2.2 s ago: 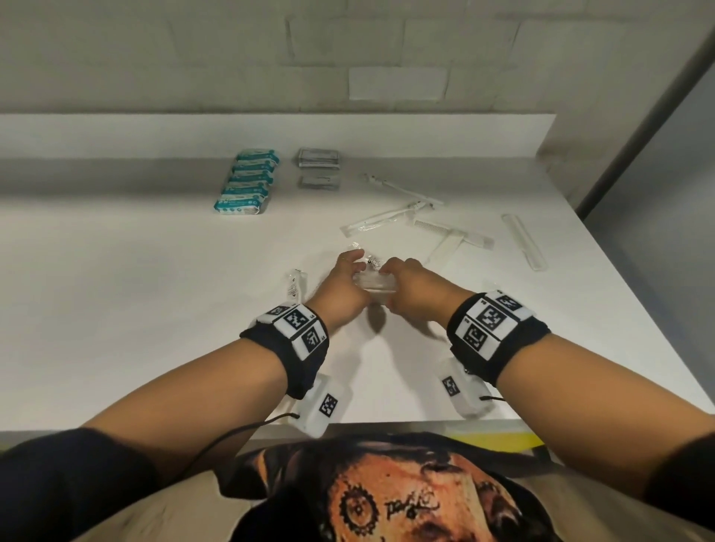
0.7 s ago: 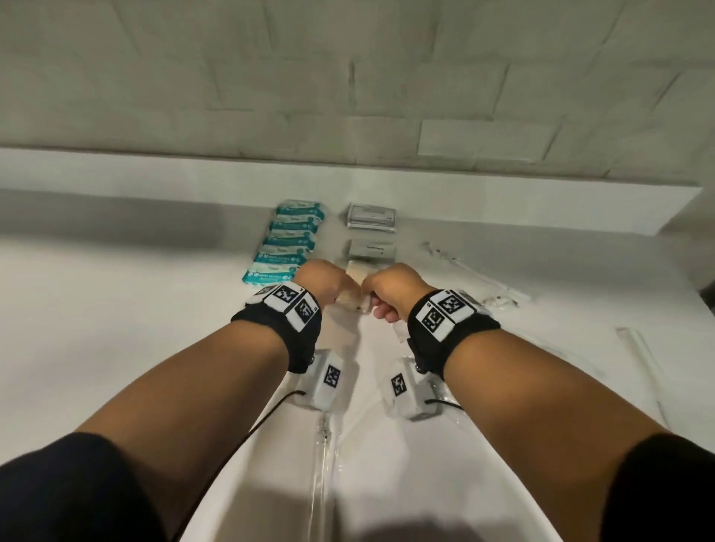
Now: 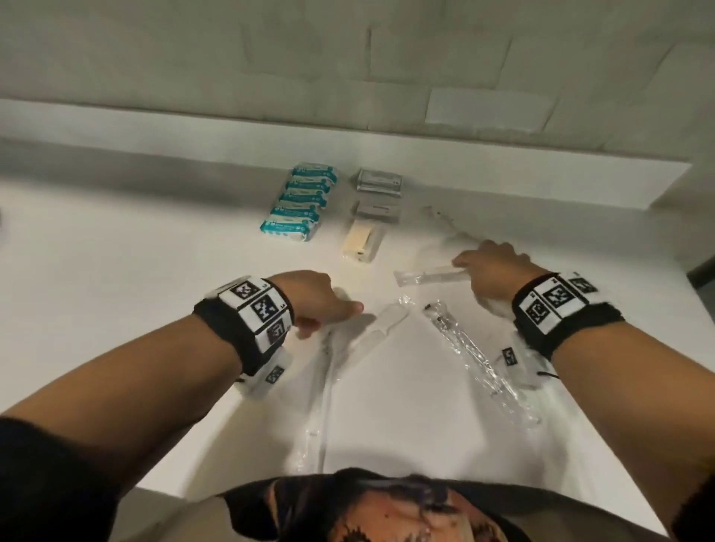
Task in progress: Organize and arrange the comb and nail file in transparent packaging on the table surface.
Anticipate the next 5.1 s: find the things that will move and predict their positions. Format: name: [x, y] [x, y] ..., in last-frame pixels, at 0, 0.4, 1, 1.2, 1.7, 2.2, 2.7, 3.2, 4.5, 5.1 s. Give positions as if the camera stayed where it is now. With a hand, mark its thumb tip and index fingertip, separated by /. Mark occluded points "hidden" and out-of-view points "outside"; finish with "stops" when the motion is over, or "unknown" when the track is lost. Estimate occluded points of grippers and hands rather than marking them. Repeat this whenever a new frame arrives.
toothbrush in clear wrapper: [433, 276] [491, 231] [664, 282] [664, 281] [508, 226] [520, 213] [482, 229] [507, 225] hidden [497, 227]
toothbrush in clear wrapper: [480, 360] [480, 360] [488, 379] [515, 337] [447, 209] [466, 230] [446, 229] [443, 230] [445, 220] [445, 229]
toothbrush in clear wrapper: [318, 397] hidden hidden hidden hidden hidden hidden hidden hidden [439, 213]
left hand: [364, 307]/[321, 328] [358, 316]/[367, 309] [456, 341]/[460, 339] [471, 334]/[473, 318] [472, 221]/[452, 223] [502, 182]/[456, 178] [453, 250]/[458, 228] [463, 262]/[459, 227] [474, 270]/[475, 204] [473, 261]/[468, 219]
right hand: [480, 274]/[454, 263] [516, 270]/[516, 269] [674, 324]/[661, 325] [662, 317]/[668, 322] [534, 254]/[541, 246] [535, 235]/[556, 219] [483, 229]/[476, 229] [499, 216]/[504, 209] [482, 232]/[479, 222] [508, 223]/[509, 230]

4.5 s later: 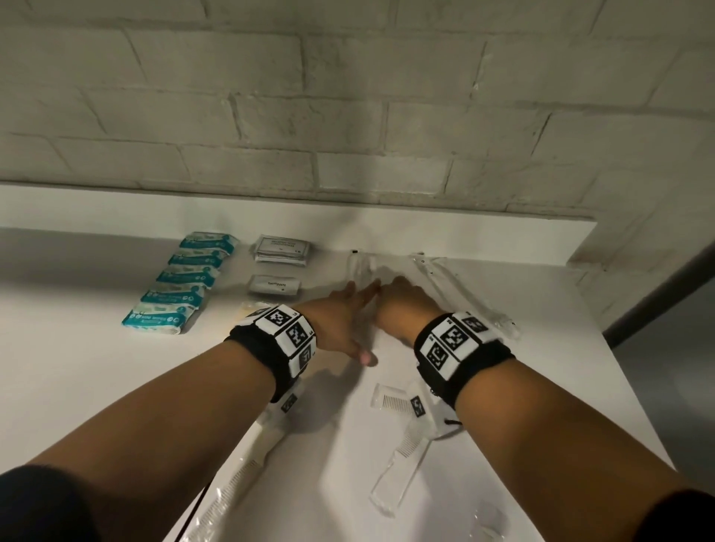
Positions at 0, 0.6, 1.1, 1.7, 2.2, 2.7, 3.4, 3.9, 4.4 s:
toothbrush in clear wrapper: hidden [406, 300] [385, 283] [378, 283] stops
toothbrush in clear wrapper: [467, 296] hidden hidden [424, 297] [386, 289] [401, 296] [398, 297] [394, 275] [394, 275]
toothbrush in clear wrapper: hidden [355, 277] [354, 272] [335, 278] stops
white comb in clear wrapper: [240, 475] [240, 475] [240, 475] [240, 475] [240, 475] [240, 475] [240, 475] [240, 475] [302, 461]
white comb in clear wrapper: [411, 403] [411, 403] [411, 403] [411, 403] [411, 403] [411, 403] [411, 403] [393, 398] [414, 444]
white comb in clear wrapper: [404, 464] [404, 464] [404, 464] [404, 464] [404, 464] [404, 464] [404, 464] [401, 464] [421, 479]
left hand: [374, 362]/[376, 279] [375, 349]/[372, 294] [401, 359]/[403, 295] [398, 354]/[402, 307] [382, 356]/[385, 295] [389, 332]/[368, 274] [388, 327]/[368, 266] [335, 387]/[325, 364] [291, 482]/[283, 455]
right hand: [389, 308]/[390, 293] [416, 296]/[419, 303] [462, 281]/[467, 281] [440, 290]/[445, 282] [412, 298]/[412, 286] [411, 309]/[403, 283] [416, 312]/[400, 262] [425, 443]/[398, 407] [467, 540]/[440, 506]

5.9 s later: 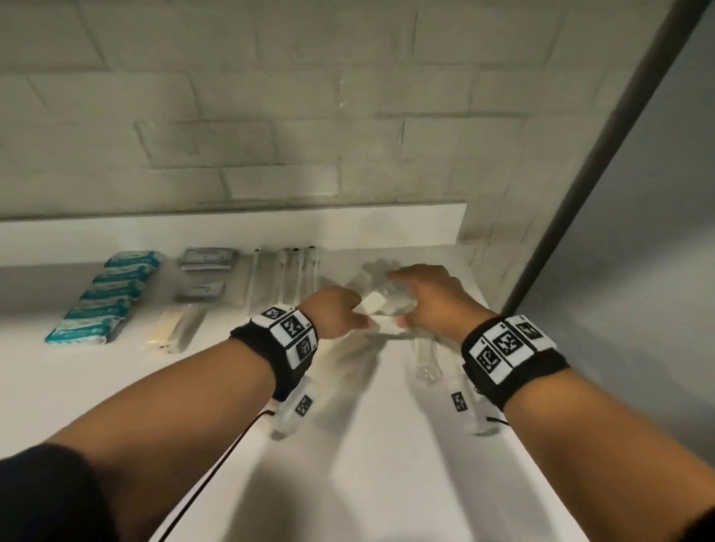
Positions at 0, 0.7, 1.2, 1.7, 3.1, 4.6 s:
white comb in clear wrapper: [363, 306] [370, 260] [347, 297] [346, 298] hidden hidden
white comb in clear wrapper: [393, 296] [395, 296] [390, 299] [380, 297] [380, 283] [373, 279]
white comb in clear wrapper: [391, 307] [401, 322] [409, 335] stops
left hand: [373, 323]/[353, 324] [370, 260]/[378, 264] [350, 306]/[347, 306] [358, 303]/[353, 290] [384, 308]/[378, 286] [384, 303]/[379, 281]
right hand: [400, 319]/[397, 280] [402, 291]/[394, 287] [394, 295]/[399, 284] [384, 306]/[378, 289] [419, 297]/[399, 281] [427, 331]/[419, 307]

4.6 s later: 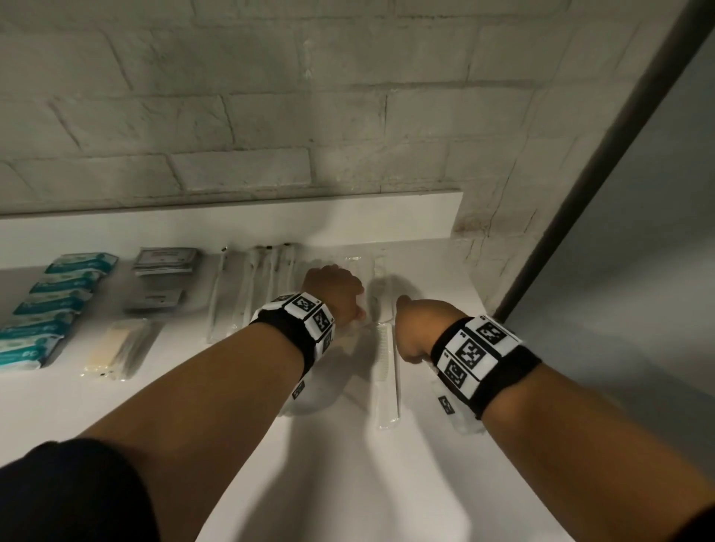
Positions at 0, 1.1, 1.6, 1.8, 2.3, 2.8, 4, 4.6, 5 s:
white comb in clear wrapper: [385, 374] [385, 374] [418, 381] [434, 354] [450, 294] [451, 294] [430, 293] [416, 278] [415, 269]
white comb in clear wrapper: hidden [414, 295] [411, 280] [411, 280] hidden hidden hidden hidden hidden
left hand: [368, 310]/[363, 284] [394, 312]/[392, 282] [391, 308]/[385, 296] [394, 314]/[389, 295] [423, 315]/[418, 281] [425, 312]/[424, 284] [404, 316]/[395, 288] [373, 313]/[368, 285] [370, 310]/[366, 279]
right hand: [417, 346]/[408, 315] [429, 309]/[413, 296] [397, 355]/[404, 345] [410, 343]/[421, 332] [448, 321]/[441, 280] [458, 311]/[439, 274] [428, 317]/[418, 299] [402, 312]/[395, 300] [397, 315]/[388, 296]

